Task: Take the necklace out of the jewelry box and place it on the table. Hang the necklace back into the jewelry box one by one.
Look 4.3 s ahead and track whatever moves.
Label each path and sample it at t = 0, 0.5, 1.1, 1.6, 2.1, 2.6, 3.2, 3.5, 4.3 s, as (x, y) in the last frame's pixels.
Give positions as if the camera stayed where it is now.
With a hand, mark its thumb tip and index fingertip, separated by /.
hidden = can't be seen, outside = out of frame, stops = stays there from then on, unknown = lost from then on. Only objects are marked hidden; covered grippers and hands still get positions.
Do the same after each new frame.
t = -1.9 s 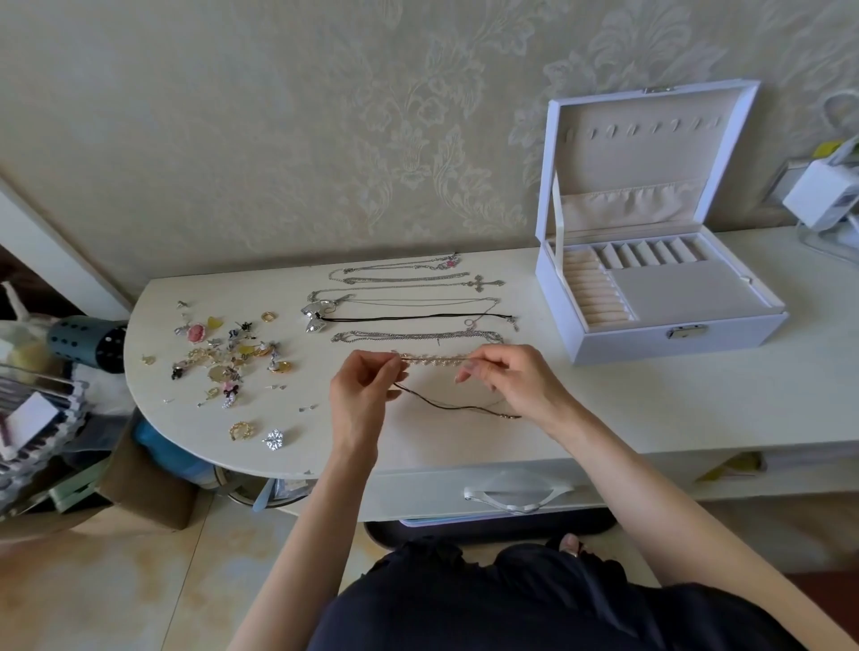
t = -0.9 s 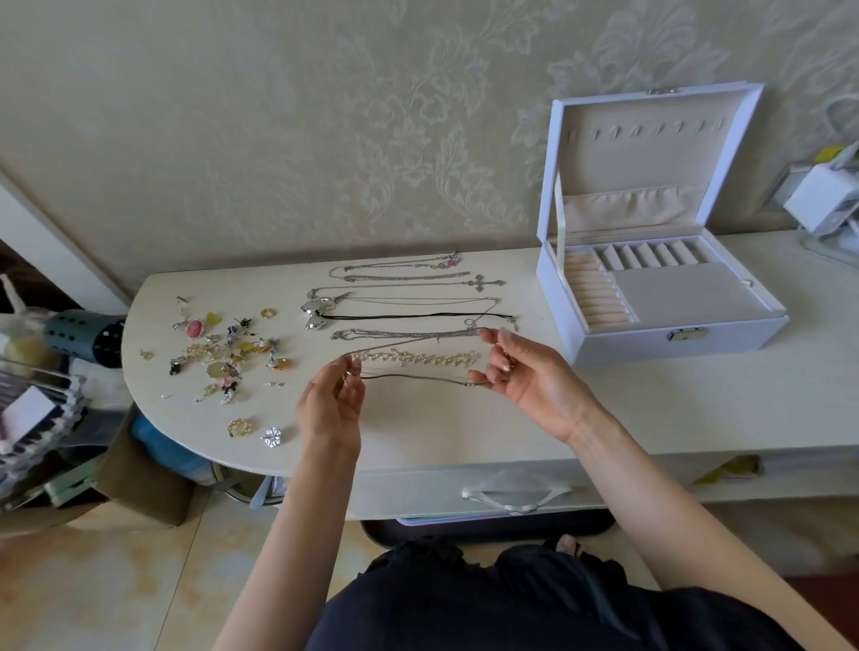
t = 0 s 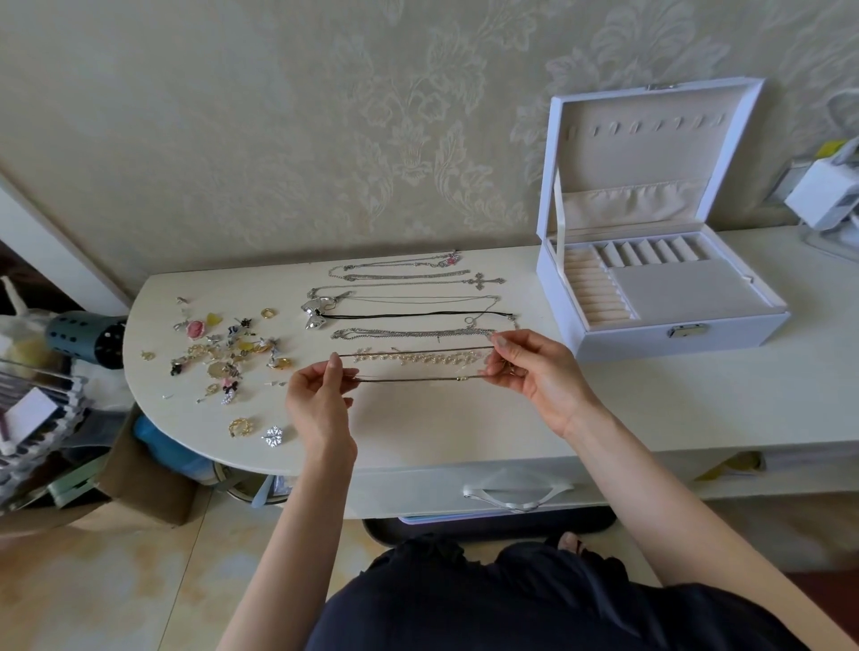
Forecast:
brown cord necklace with gold beads: (419, 366) (422, 393) (442, 388) (421, 370) (414, 371) (411, 388) (428, 390) stops
silver necklace with pink pendant: (409, 262) (409, 262) (409, 262) (409, 262) (409, 262) (409, 262) (409, 262) (409, 262) (428, 266)
left hand: (332, 355)/(333, 367) (386, 384)/(376, 376) (378, 348)/(389, 369) (341, 358)/(346, 367) (333, 352)/(340, 361) (335, 379)/(332, 380) (381, 358)/(379, 352) (435, 324)/(436, 319) (415, 262)/(406, 258)
right hand: (493, 346)/(491, 344) (474, 367)/(467, 359) (498, 367)/(490, 357) (498, 371)/(493, 369) (493, 374)/(487, 369) (498, 379)/(490, 381) (503, 357)/(499, 357) (503, 321)/(499, 324) (443, 261)/(447, 257)

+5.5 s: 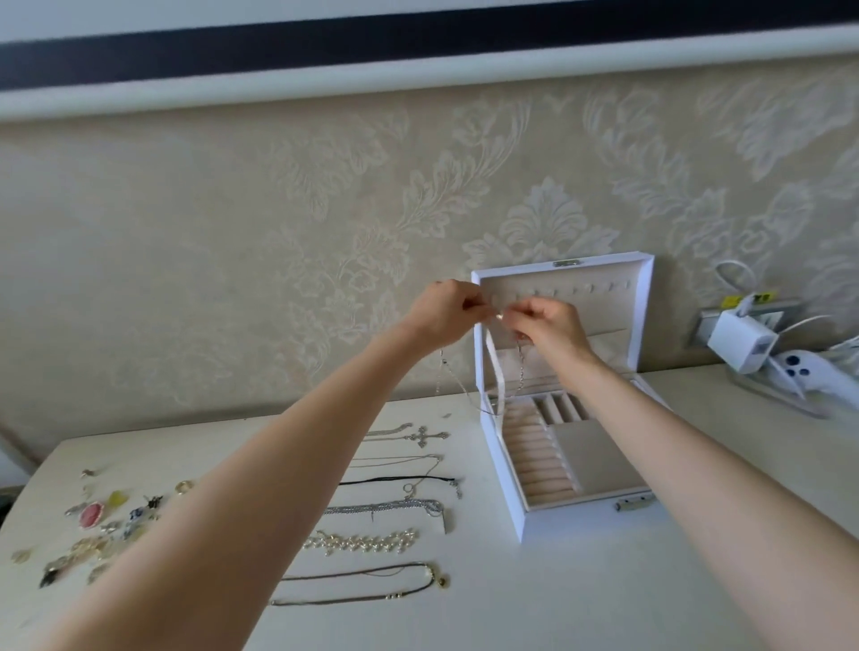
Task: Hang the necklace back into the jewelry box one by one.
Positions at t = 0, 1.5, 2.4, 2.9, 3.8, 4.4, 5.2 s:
silver necklace with pink pendant: (483, 361) (524, 371) (519, 364) (524, 364) (526, 369) (515, 353) (500, 315)
left hand: (493, 309)/(479, 322) (504, 329)/(496, 332) (498, 350)/(501, 353) (497, 345)/(500, 345) (528, 344)/(534, 340) (513, 333)/(498, 339) (479, 299)/(475, 313)
right hand: (500, 316)/(500, 317) (528, 303)/(525, 317) (565, 333)/(560, 336) (541, 336)/(540, 343) (522, 357)/(534, 342) (511, 327)/(510, 321) (496, 288)/(501, 293)

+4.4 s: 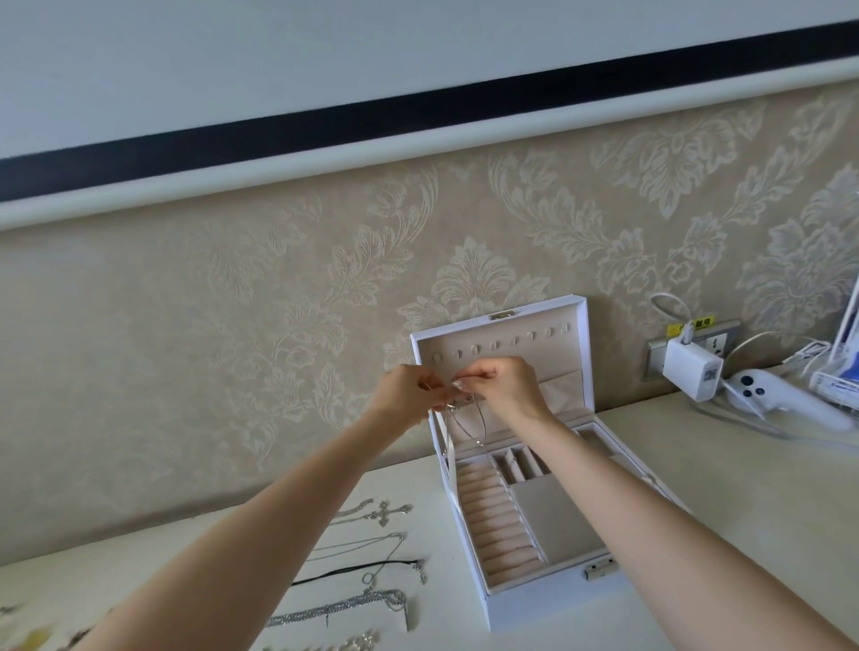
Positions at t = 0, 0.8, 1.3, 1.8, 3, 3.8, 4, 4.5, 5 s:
silver necklace with pink pendant: (462, 413) (448, 372) (451, 387) (444, 388) (444, 381) (441, 384) (433, 381) stops
left hand: (458, 391)/(444, 399) (423, 359)/(422, 374) (443, 369)/(430, 387) (432, 408)/(443, 392) (453, 434)/(459, 408) (448, 437)/(463, 402) (443, 436)/(460, 401) (385, 505)/(375, 477) (366, 509)/(366, 500)
right hand: (456, 385)/(456, 379) (439, 346)/(446, 350) (443, 355)/(451, 359) (450, 407)/(444, 388) (495, 390)/(474, 385) (481, 402)/(484, 401) (483, 384)/(482, 378) (411, 460)/(401, 466) (418, 468)/(407, 475)

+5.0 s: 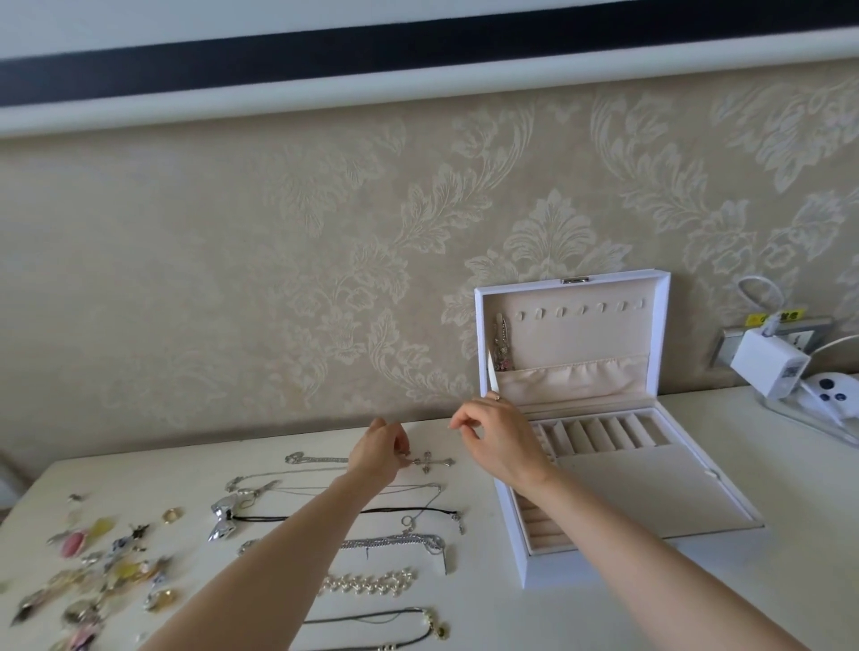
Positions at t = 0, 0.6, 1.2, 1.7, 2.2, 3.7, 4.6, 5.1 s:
silver necklace with cross pendant: (423, 462) (426, 461) (494, 400) (558, 413) (572, 401) (569, 390) (567, 339) (562, 339)
left hand: (405, 457)/(406, 448) (423, 456)/(417, 446) (460, 391)/(462, 396) (492, 358)/(492, 374) (507, 369)/(497, 385) (525, 351)/(516, 361) (500, 312)/(503, 327) (509, 335)/(504, 354)
right hand: (466, 424)/(455, 430) (463, 429)/(452, 432) (483, 396)/(481, 391) (518, 390)/(515, 384) (526, 386)/(525, 396) (523, 373)/(519, 359) (527, 311)/(521, 323) (523, 327)/(522, 340)

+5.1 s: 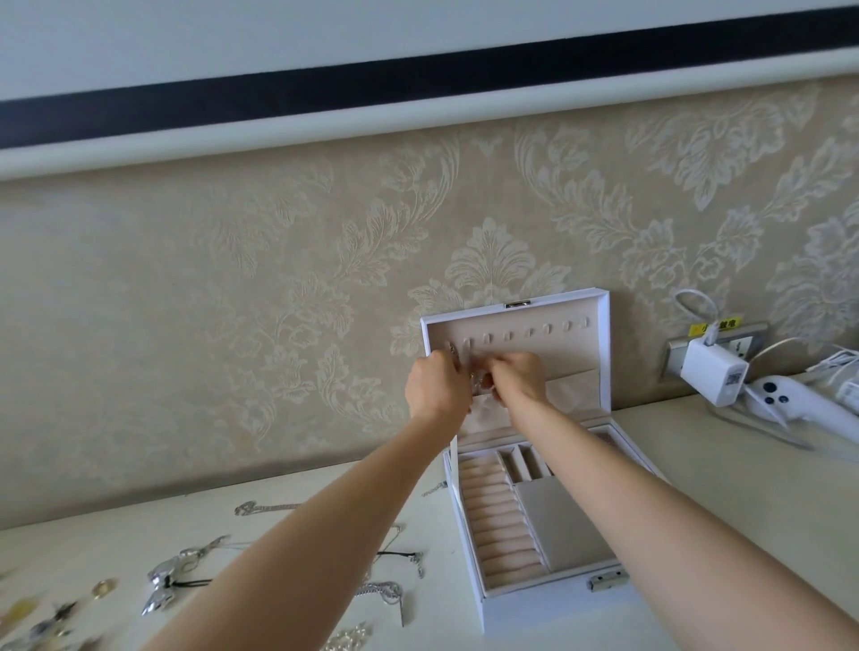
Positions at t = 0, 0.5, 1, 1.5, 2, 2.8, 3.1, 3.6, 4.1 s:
silver necklace with cross pendant: (476, 375) (470, 382) (470, 382) (475, 388) (476, 388) (475, 365) (473, 359) (470, 361) (457, 381)
left hand: (460, 362)/(456, 382) (471, 426)/(472, 425) (460, 450)/(442, 442) (469, 455)/(459, 463) (473, 440)/(452, 450) (482, 371)/(488, 378) (480, 371)/(483, 375) (469, 390)/(471, 383) (416, 434)/(410, 429)
right hand: (473, 353)/(473, 367) (460, 404)/(460, 419) (447, 410)/(450, 411) (460, 432)/(457, 427) (460, 400)/(457, 410) (510, 400)/(509, 397) (505, 370)/(502, 367) (509, 390)/(504, 383) (456, 416)/(446, 415)

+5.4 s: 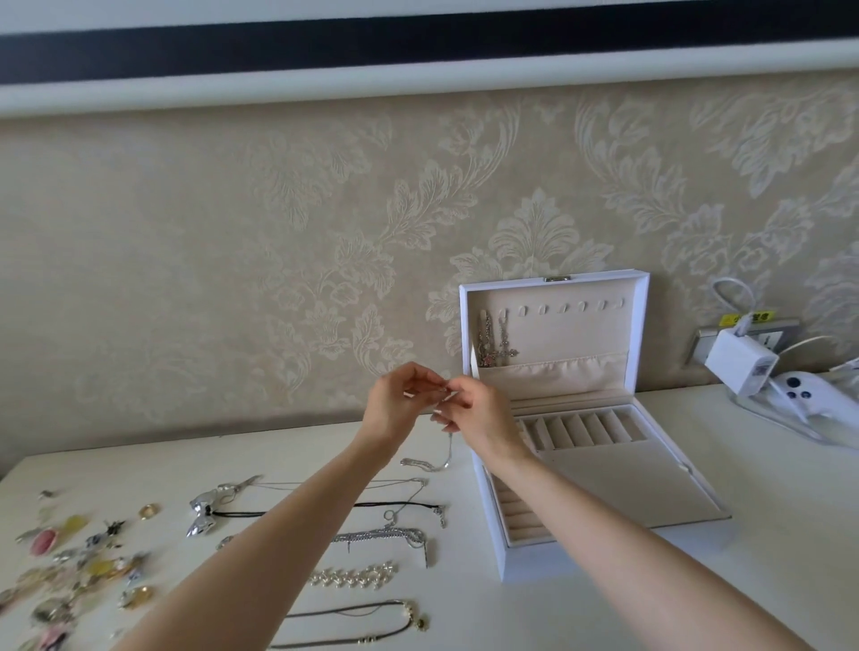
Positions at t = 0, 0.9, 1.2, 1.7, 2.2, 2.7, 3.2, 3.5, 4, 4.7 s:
short silver chain necklace: (443, 434) (498, 393) (511, 376) (513, 374) (521, 385) (526, 373) (514, 374) (523, 378) (537, 352) (532, 325)
left hand: (442, 396)/(442, 386) (486, 369)/(493, 378) (499, 400)/(500, 405) (501, 368)/(517, 370) (502, 341)/(514, 332) (516, 341)/(521, 323) (530, 351)/(537, 335) (513, 349)/(515, 327) (522, 344)/(518, 348) (500, 318)/(501, 330)
right hand: (443, 407)/(436, 398) (506, 306)/(509, 324) (504, 311)/(507, 320) (509, 317)/(506, 320) (547, 350)/(542, 353) (526, 375)/(530, 375) (529, 377)/(515, 355) (534, 374)/(522, 359) (538, 325)/(537, 328) (543, 303)/(553, 306)

